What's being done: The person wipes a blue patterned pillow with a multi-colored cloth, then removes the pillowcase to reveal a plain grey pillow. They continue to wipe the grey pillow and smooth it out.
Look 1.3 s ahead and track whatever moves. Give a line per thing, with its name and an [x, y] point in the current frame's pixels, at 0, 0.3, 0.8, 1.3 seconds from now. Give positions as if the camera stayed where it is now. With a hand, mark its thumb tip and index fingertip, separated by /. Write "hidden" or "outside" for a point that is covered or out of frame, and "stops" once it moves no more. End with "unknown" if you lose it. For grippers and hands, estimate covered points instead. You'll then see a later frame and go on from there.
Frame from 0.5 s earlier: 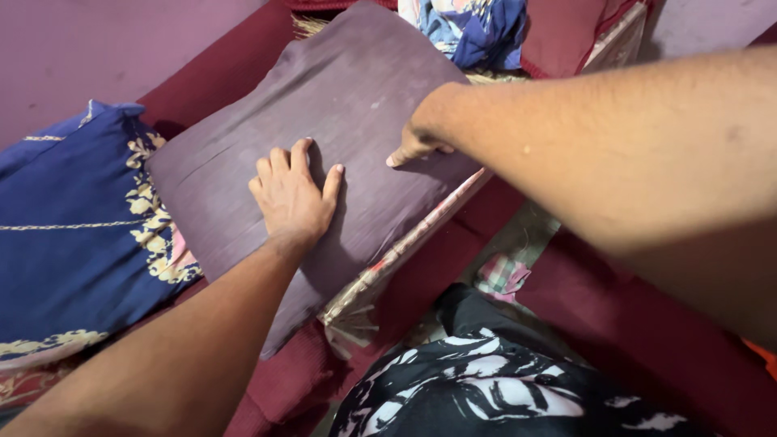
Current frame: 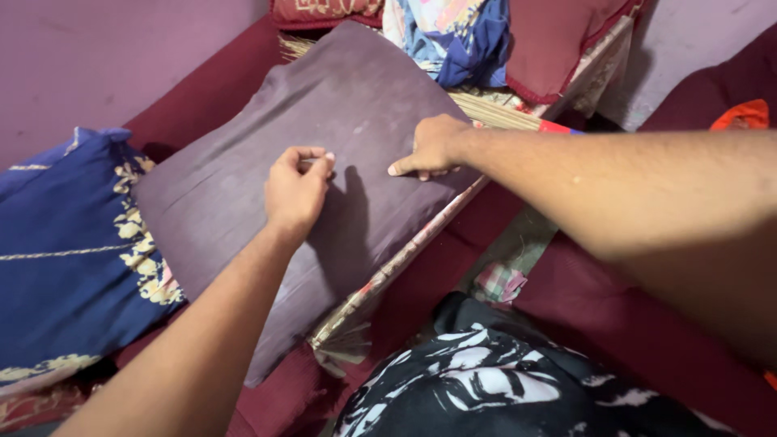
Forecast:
left hand: [328, 156]/[322, 157] [332, 151]/[347, 157] [353, 187]/[368, 190] [368, 198]/[377, 198]
right hand: [391, 174]/[429, 178] [393, 162]/[414, 171] [393, 217]/[404, 190] [424, 236]/[440, 209]

